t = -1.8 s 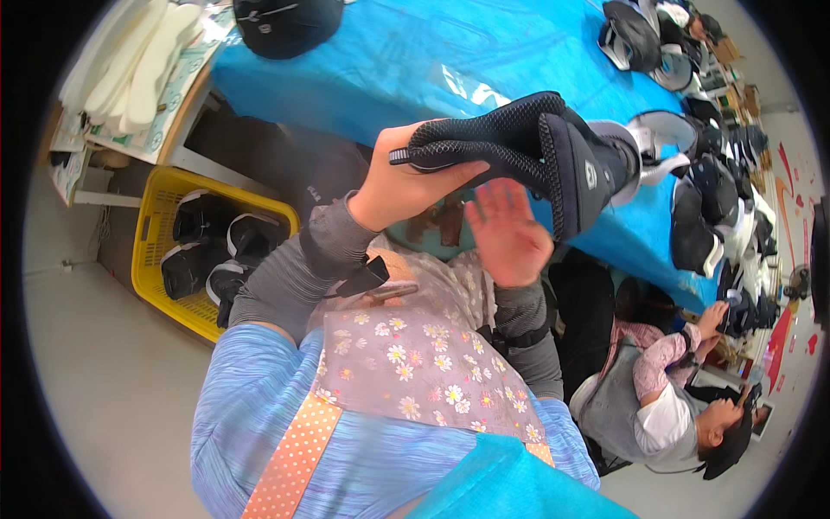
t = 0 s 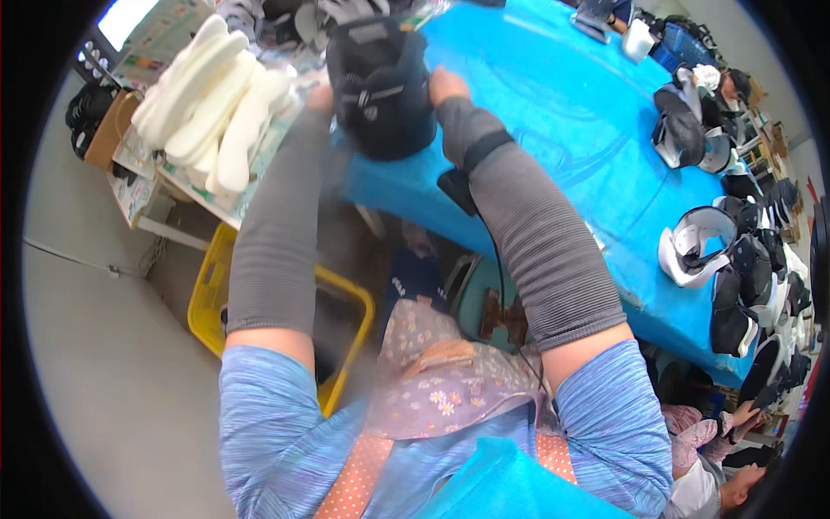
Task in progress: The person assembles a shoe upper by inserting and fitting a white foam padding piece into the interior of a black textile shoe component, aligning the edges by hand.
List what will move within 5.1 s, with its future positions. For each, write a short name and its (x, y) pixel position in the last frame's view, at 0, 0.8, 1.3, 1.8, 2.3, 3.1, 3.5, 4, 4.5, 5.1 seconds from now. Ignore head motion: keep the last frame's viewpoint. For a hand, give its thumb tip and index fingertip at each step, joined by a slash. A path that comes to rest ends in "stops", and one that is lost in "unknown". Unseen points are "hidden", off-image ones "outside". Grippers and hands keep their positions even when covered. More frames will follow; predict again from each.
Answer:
black shoe upper with padded collar: (379, 80) (432, 93) (422, 97) stops
black shoe upper with white edging: (698, 247) (698, 247) (698, 247) (716, 278) (678, 247) (595, 194) stops
stack of white foam pads: (246, 126) (246, 126) (246, 126) (246, 126) (246, 126) (246, 126) (246, 126) (246, 126) (246, 126) (310, 111)
left hand: (369, 85)/(370, 81) (398, 58)/(403, 47) (388, 191)/(372, 166) (486, 236)/(486, 214) (492, 302)/(496, 300) (519, 317)/(517, 311) (506, 357)/(522, 347) (362, 160)/(345, 145) (288, 145)/(268, 145) (296, 139)/(265, 137)
right hand: (465, 67)/(470, 80) (445, 59)/(460, 54) (582, 187)/(588, 176) (699, 290)/(704, 297) (684, 240)/(697, 217) (671, 282)/(669, 268) (650, 331)/(640, 323) (725, 436)/(729, 421) (670, 424)/(674, 409) (658, 405)/(662, 391)

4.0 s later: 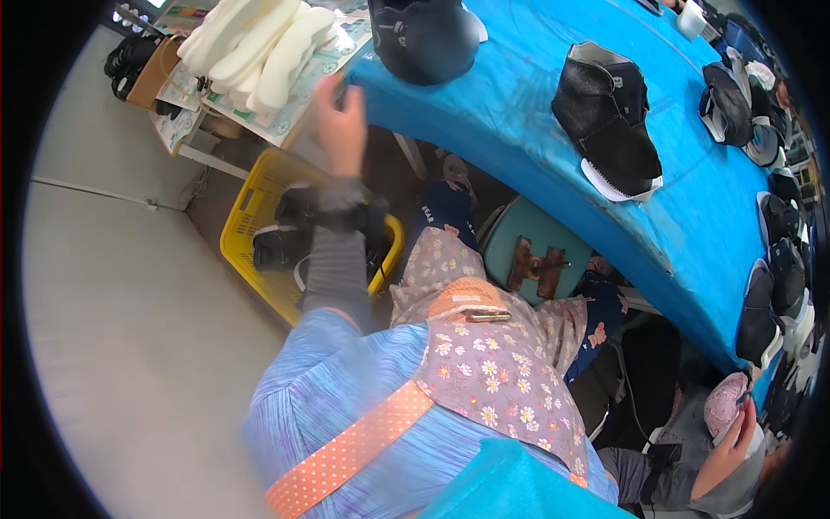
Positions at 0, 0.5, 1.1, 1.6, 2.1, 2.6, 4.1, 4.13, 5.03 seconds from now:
stack of white foam pads: (288, 56) (288, 56) (306, 55) (300, 56) (456, 70) (554, 112) (485, 57) stops
white foam padding piece: hidden hidden hidden hidden hidden hidden (584, 184) (592, 193) (637, 257)
left hand: (358, 92)/(339, 79) (284, 89)/(263, 93) (291, 81)/(259, 85) (271, 99)/(272, 92) (383, 156)/(357, 137) (536, 227)/(499, 147) (532, 135)/(500, 79) (544, 142)/(509, 77) (595, 278)/(641, 217)
right hand: (741, 411)/(747, 394) (688, 387)/(693, 371) (676, 364)/(682, 349) (672, 361)/(676, 346) (609, 291)/(623, 253) (549, 224)/(584, 175) (631, 264)/(643, 223) (635, 265)/(649, 222) (636, 284)/(670, 232)

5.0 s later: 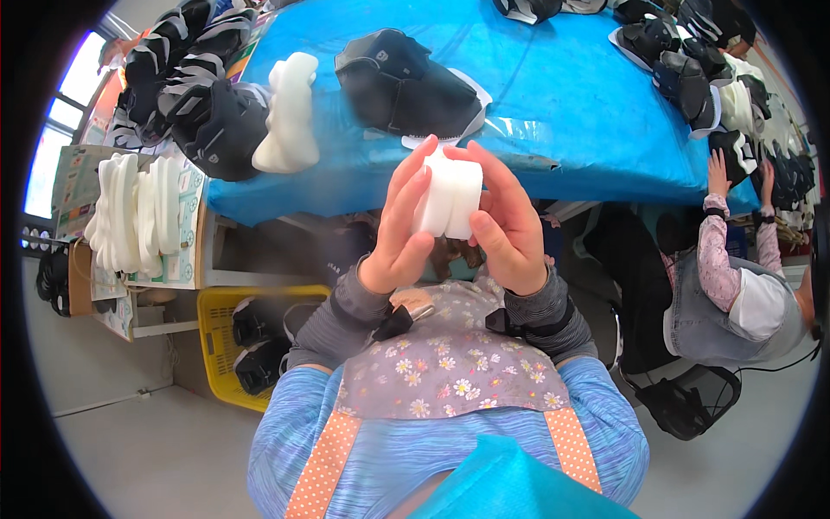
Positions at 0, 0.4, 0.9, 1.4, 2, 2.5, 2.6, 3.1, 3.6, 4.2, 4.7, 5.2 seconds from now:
black shoe upper with white edging: (409, 88) (409, 88) (409, 88) (407, 87) (441, 158) (445, 163) (447, 164) (446, 150) (445, 144) (443, 145) (441, 143) (434, 141)
white foam padding piece: (449, 195) (452, 193) (463, 187) (543, 194) (475, 108) (366, 124) (390, 117) (482, 123) (443, 147) (437, 149) (429, 148) (417, 155)
left hand: (422, 241)/(422, 161) (434, 231)/(432, 157) (466, 221)/(457, 165) (340, 64)/(327, 66) (403, 156)/(382, 141) (405, 135)/(397, 112) (408, 141)/(403, 120) (408, 152)/(382, 122) (416, 171)/(388, 126) (419, 175)/(385, 125) (403, 152)/(388, 129) (397, 148)/(378, 119)
right hand: (469, 216)/(472, 147) (472, 210)/(472, 146) (448, 217)/(468, 145) (573, 202)/(569, 183) (525, 126)/(517, 95) (387, 121)/(395, 85) (413, 123)/(418, 82) (508, 141)/(525, 100) (479, 159)/(469, 135) (473, 163)/(463, 137) (466, 160)/(456, 137) (456, 163)/(443, 138)

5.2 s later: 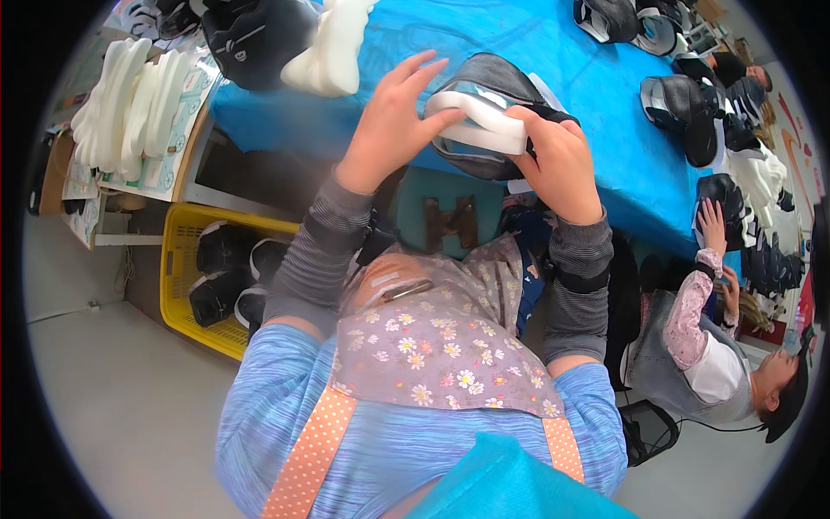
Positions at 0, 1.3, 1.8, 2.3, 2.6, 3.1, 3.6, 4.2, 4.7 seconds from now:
black shoe upper with white edging: (495, 114) (516, 114) (535, 124) (531, 125) (519, 127) (513, 126) (492, 122) stops
white foam padding piece: (477, 121) (474, 112) (494, 115) (497, 111) (487, 117) (477, 96) (462, 88) (458, 90) (466, 87)
left hand: (459, 107)/(448, 70) (466, 91)/(495, 66) (492, 106)/(522, 86) (500, 99)/(519, 86) (508, 99)/(522, 86) (433, 131)/(473, 98) (413, 110)/(435, 97) (440, 137)/(468, 98) (442, 123)/(469, 92)
right hand: (513, 144)/(512, 115) (501, 138)/(514, 125) (498, 132)/(519, 121) (495, 130)/(516, 129) (502, 138)/(514, 132) (494, 119)/(504, 111) (488, 117)/(495, 111) (483, 118)/(480, 109) (488, 118)/(484, 110)

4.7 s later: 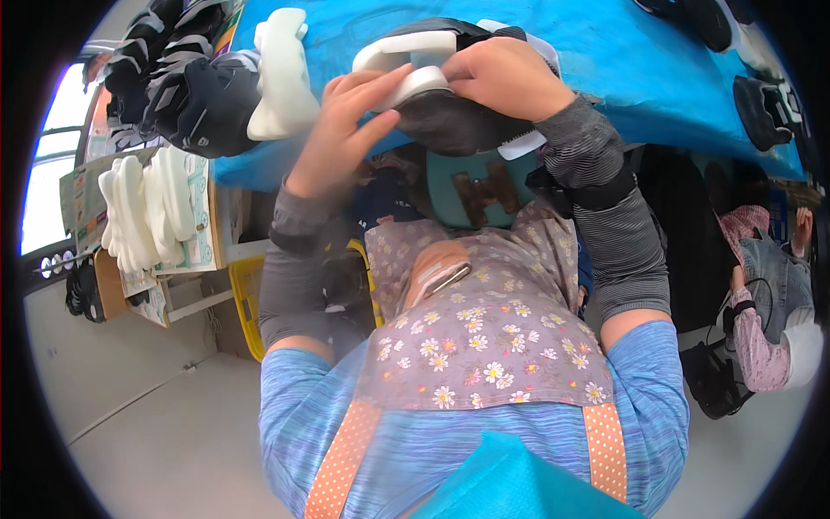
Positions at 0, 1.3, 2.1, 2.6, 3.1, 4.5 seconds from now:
black shoe upper with white edging: (456, 88) (458, 83) (465, 82) (465, 81) (439, 117) (440, 131)
white foam padding piece: (406, 66) (406, 84) (408, 94) (390, 121) (371, 181) hidden
left hand: (397, 117)/(405, 72) (445, 134)/(442, 111) (450, 160)/(450, 130) (429, 163)/(431, 137) (401, 188)/(404, 152) (289, 131)/(295, 130)
right hand: (450, 84)/(445, 77) (472, 96)/(455, 101) (469, 98)/(458, 104) (549, 46)/(546, 35) (527, 87)/(530, 89) (567, 134)/(553, 125)

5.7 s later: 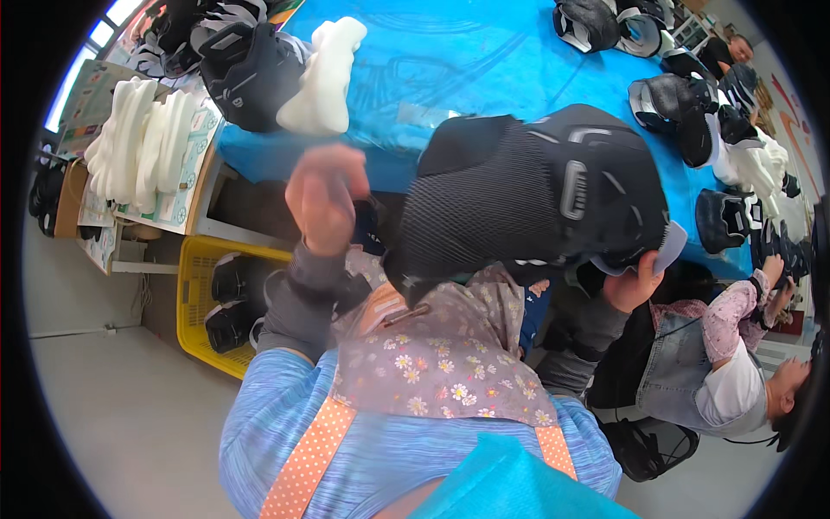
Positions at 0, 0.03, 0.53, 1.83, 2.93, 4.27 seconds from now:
black shoe upper with white edging: (532, 201) (534, 201) (526, 200) (525, 276) (520, 260) (472, 215)
white foam padding piece: hidden hidden (497, 181) (466, 270) (467, 245) (456, 204)
left hand: (307, 176)/(353, 161) (334, 168)/(366, 144) (452, 138)/(454, 106) (418, 338)/(391, 325) (427, 339)/(382, 310) (435, 275)/(449, 235)
right hand: (651, 252)/(649, 226) (653, 252)/(652, 226) (635, 242)/(629, 215) (505, 297)/(501, 257) (480, 290)/(473, 267) (466, 256)/(458, 242)

